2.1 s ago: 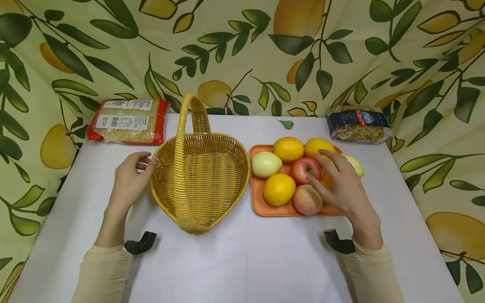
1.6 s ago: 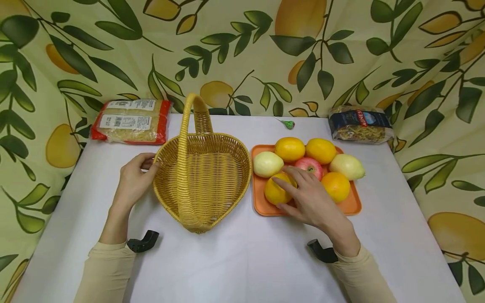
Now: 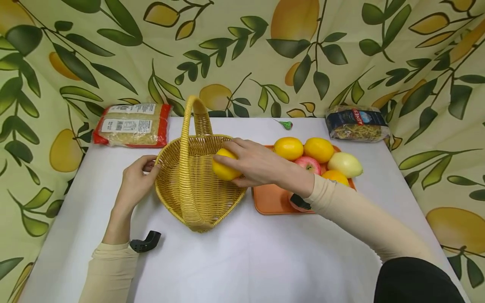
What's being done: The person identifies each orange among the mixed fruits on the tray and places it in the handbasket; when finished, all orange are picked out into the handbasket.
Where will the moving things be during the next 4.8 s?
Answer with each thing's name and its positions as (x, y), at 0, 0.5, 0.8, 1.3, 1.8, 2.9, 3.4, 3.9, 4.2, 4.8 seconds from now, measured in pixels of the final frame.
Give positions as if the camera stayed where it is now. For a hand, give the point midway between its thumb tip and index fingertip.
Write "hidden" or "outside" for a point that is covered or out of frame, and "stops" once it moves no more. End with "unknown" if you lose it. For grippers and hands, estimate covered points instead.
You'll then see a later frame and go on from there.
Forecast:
orange: (318, 150) (318, 150) (318, 150) (318, 150) (318, 150) (318, 150) (315, 148) (314, 148) (314, 149) (303, 127)
right hand: (225, 169) (218, 169) (220, 168) (219, 167) (217, 167) (322, 148) (316, 149) (317, 150) (317, 150) (306, 128)

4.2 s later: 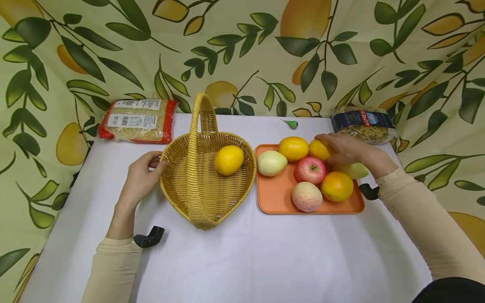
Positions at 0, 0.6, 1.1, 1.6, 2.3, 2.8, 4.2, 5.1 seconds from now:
orange: (321, 149) (311, 127) (257, 131) (209, 147) (188, 152) (190, 154) (193, 154) (197, 153)
right hand: (323, 150) (313, 128) (256, 133) (208, 150) (190, 154) (190, 156) (199, 151) (219, 143)

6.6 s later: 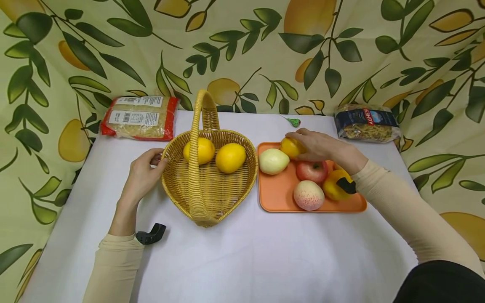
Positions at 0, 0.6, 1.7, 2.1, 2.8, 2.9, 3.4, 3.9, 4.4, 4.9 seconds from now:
orange: (293, 147) (293, 147) (288, 127) (268, 131) (220, 157) (215, 162) (191, 177) (188, 182) stops
right hand: (293, 147) (293, 147) (290, 127) (269, 131) (220, 159) (215, 164) (193, 178) (188, 182) (188, 183) (184, 181)

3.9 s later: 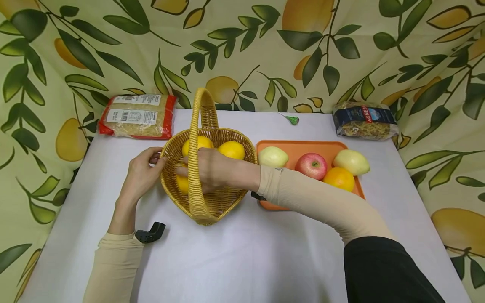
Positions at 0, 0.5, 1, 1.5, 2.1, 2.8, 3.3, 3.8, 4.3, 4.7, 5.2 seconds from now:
right hand: (187, 181) (187, 181) (183, 180) (190, 178) (186, 171) (186, 171) (204, 167) (254, 153) (322, 157) (341, 171) (342, 178)

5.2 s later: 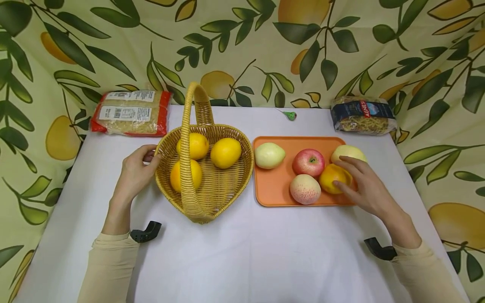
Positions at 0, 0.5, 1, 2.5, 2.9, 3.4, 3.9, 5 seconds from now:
orange: (334, 178) (334, 180) (333, 179) (341, 176) (341, 167) (324, 157) (287, 151) (217, 175)
right hand: (340, 175) (337, 182) (336, 186) (347, 180) (347, 170) (329, 159) (289, 154) (217, 180)

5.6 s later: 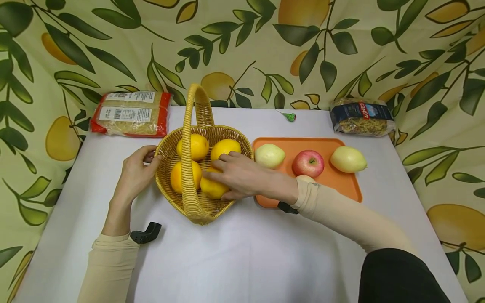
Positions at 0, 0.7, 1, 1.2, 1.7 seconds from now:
right hand: (214, 188) (211, 191) (211, 191) (213, 187) (242, 172)

